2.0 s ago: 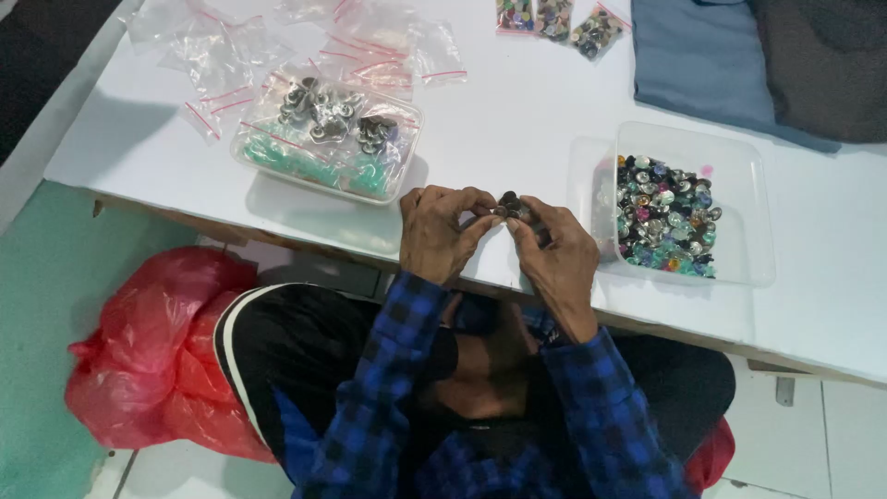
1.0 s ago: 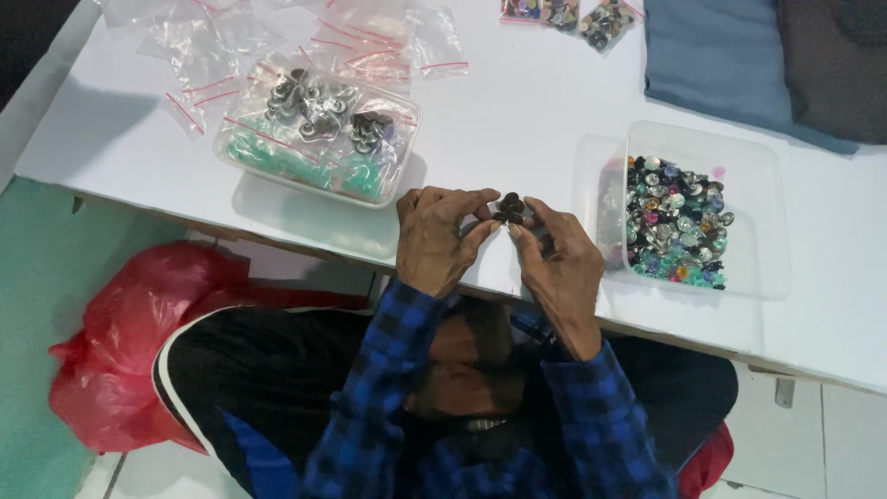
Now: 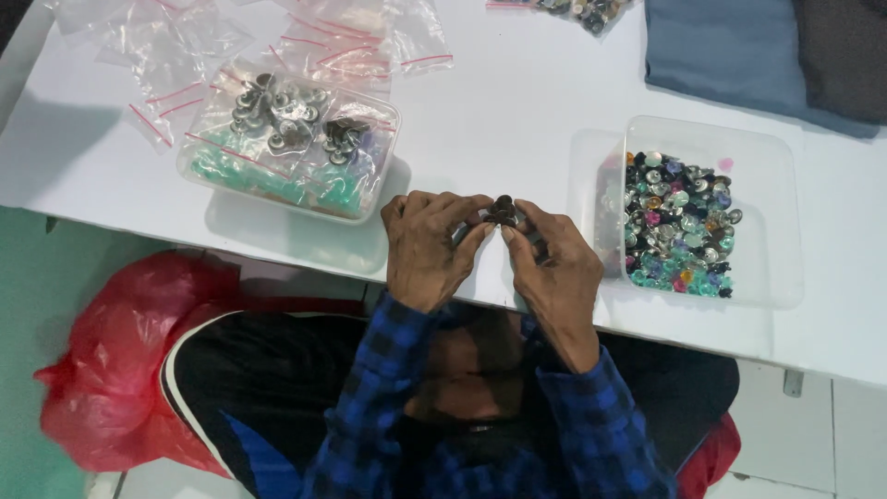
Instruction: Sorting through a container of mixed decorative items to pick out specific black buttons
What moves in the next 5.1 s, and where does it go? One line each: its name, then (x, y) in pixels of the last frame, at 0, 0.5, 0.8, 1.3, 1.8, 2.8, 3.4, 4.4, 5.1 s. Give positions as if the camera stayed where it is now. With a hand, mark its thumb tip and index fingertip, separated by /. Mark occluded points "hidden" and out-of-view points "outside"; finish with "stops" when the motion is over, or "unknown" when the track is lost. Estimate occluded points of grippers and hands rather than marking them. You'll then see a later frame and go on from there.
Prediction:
left hand: (488, 227)/(491, 206) (496, 229)/(493, 201) (500, 229)/(493, 189) (657, 228)/(661, 217) (662, 208)/(683, 194) (650, 216)/(674, 201) (661, 226)/(681, 210) (660, 227)/(670, 215) (651, 217)/(661, 214)
right hand: (507, 230)/(519, 202) (510, 230)/(528, 200) (529, 267)/(548, 223) (686, 252)/(661, 233) (729, 226)/(712, 212) (703, 248)/(678, 228) (712, 223)/(696, 188) (697, 222)/(674, 221) (704, 229)/(685, 229)

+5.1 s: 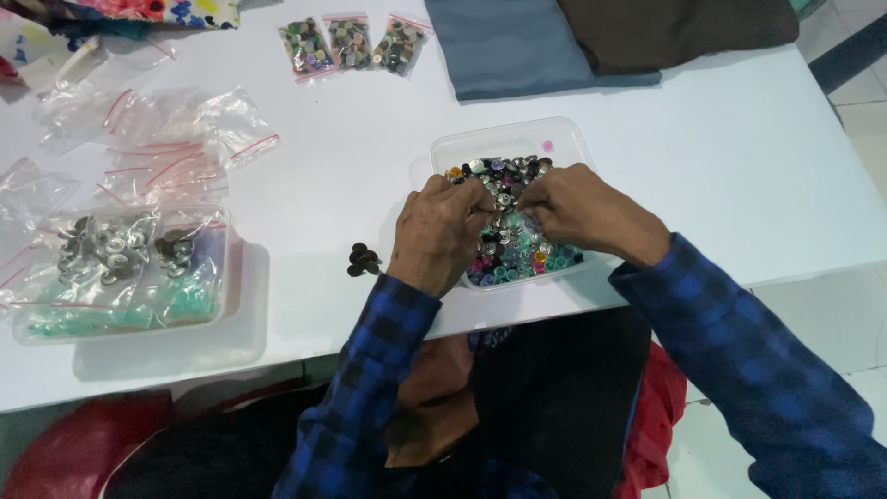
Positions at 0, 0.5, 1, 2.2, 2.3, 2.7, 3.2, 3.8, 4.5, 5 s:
small clear zip bag with red seal: (243, 125) (243, 125) (243, 125) (243, 125) (243, 125) (243, 125) (243, 125) (243, 125) (271, 130) (252, 185)
left hand: (482, 218)/(487, 213) (482, 201)/(487, 204) (477, 199)/(486, 200) (485, 203)/(491, 203) (437, 218)/(461, 222) (338, 303)/(342, 296) (343, 299)/(338, 289) (309, 274)/(302, 252) (303, 281)/(297, 260) (288, 263)/(246, 238)
right hand: (528, 213)/(518, 216) (506, 198)/(485, 202) (515, 192)/(492, 191) (502, 198)/(495, 183) (482, 210)/(476, 192) (372, 292)/(360, 291) (364, 286)/(369, 273) (304, 265)/(301, 245) (290, 167)/(289, 168) (273, 181)/(260, 174)

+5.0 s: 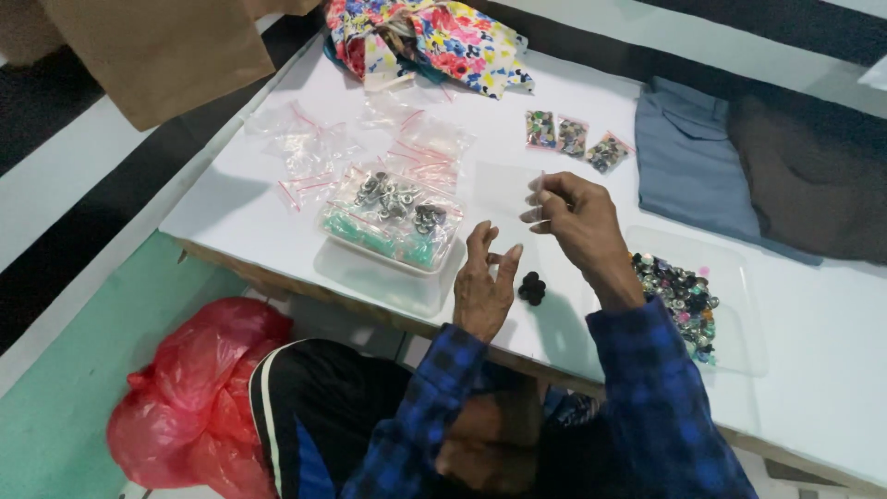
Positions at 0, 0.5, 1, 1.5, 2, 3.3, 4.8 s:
small clear zip bag with red seal: (507, 193) (563, 229) (564, 242) (548, 285) (535, 312) (489, 298) (498, 282)
left hand: (518, 249)/(488, 223) (572, 238)/(549, 219) (611, 262)/(589, 252) (550, 273)/(541, 259) (536, 306)/(551, 310) (486, 293)/(478, 289) (499, 284)/(498, 267)
right hand: (540, 194)/(528, 187) (610, 242)/(609, 229) (606, 254)/(612, 258) (577, 284)/(587, 264) (579, 326)/(559, 316) (565, 282)/(549, 270) (527, 273)/(512, 259)

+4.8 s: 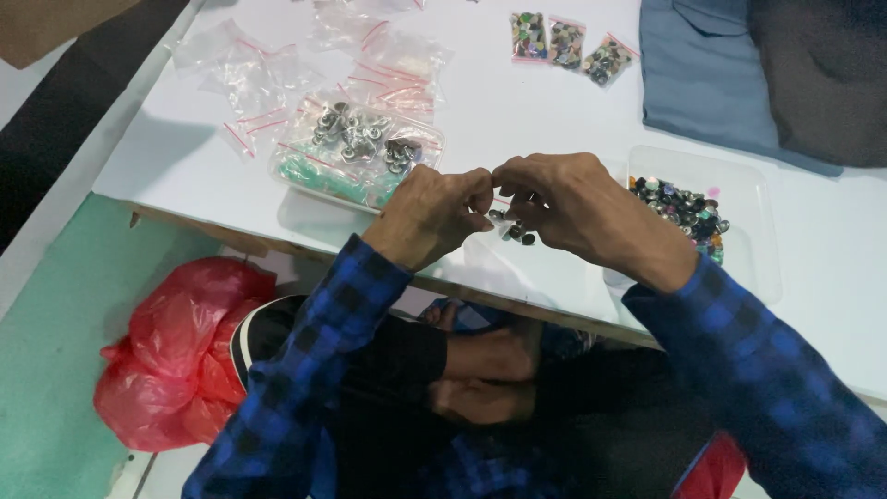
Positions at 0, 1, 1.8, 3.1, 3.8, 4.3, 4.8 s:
cluster of black buttons: (518, 233) (518, 233) (519, 235) (510, 235) (466, 227) (461, 228) (466, 234)
left hand: (482, 224)/(480, 206) (475, 215)/(474, 201) (464, 207)/(459, 193) (476, 211)/(477, 198) (464, 208)/(462, 197) (464, 209)/(460, 197) (472, 211)/(468, 199)
right hand: (511, 211)/(493, 195) (532, 200)/(523, 196) (539, 235)/(535, 222) (511, 196)/(497, 184) (509, 231)/(497, 227) (525, 199)/(514, 190) (509, 193)/(499, 184)

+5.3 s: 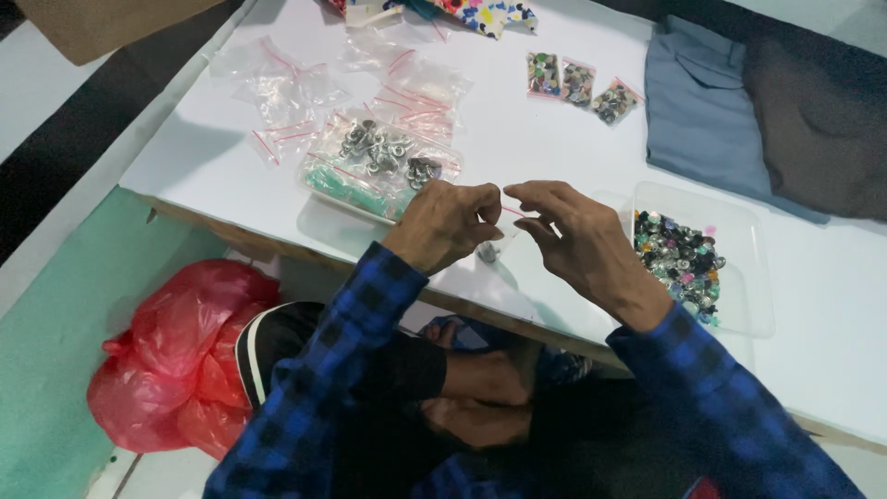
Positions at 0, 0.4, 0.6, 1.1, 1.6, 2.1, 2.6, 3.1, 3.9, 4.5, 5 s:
cluster of black buttons: (488, 251) (503, 250) (520, 248) (520, 239) (516, 243) (521, 253) (515, 255) (520, 247) (537, 224) (421, 145) hidden
small clear zip bag with red seal: (498, 234) (509, 231) (528, 227) (529, 221) (521, 226) (518, 227) (513, 234) (524, 230) (529, 221) (426, 173) (406, 168)
left hand: (495, 230)/(490, 218) (520, 225)/(513, 213) (544, 218)/(518, 167) (548, 204)/(537, 189) (532, 187)/(523, 185) (537, 185)/(526, 186) (533, 195)/(525, 191) (533, 200)/(523, 191) (489, 215)/(473, 186) (382, 182)/(369, 193) (395, 186)/(379, 172)
right hand: (520, 221)/(509, 195) (521, 231)/(557, 169) (545, 221)/(579, 174) (556, 216)/(577, 173) (534, 225)/(567, 176) (532, 234)/(552, 190) (554, 206)/(538, 214) (537, 208)/(528, 204) (546, 212)/(550, 209) (416, 127)/(432, 119) (393, 171)/(389, 134)

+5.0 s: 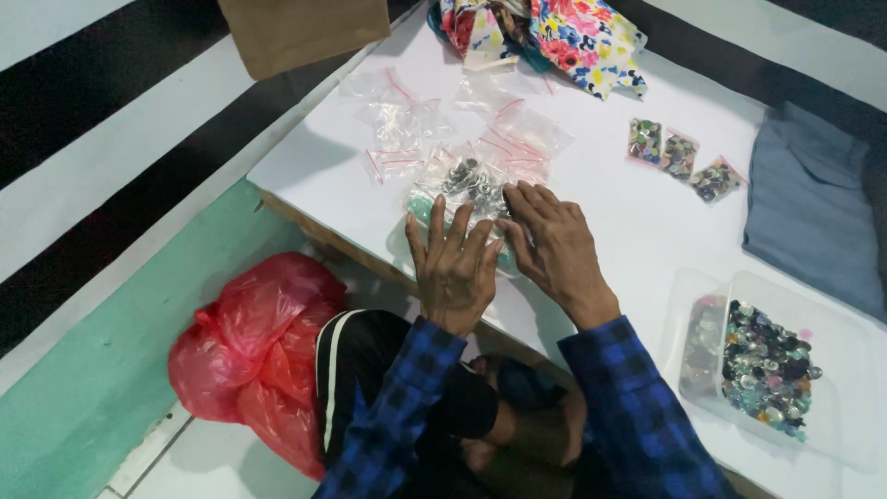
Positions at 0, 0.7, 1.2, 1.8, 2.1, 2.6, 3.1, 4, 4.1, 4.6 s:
left hand: (503, 238)/(490, 222) (523, 252)/(506, 217) (774, 388)/(783, 364) (762, 363)/(772, 353) (778, 327)/(786, 329) (764, 328)/(790, 321) (770, 321)/(801, 323) (762, 310)/(779, 313) (758, 314)/(775, 317) (772, 342)/(784, 330)
right hand: (502, 222)/(505, 187) (518, 230)/(530, 184) (790, 370)/(774, 344) (813, 392)/(778, 364) (785, 376)/(769, 355) (825, 354)/(811, 336) outside/(862, 319) (817, 359)/(797, 342) (807, 360)/(783, 339) (829, 358)/(812, 345)

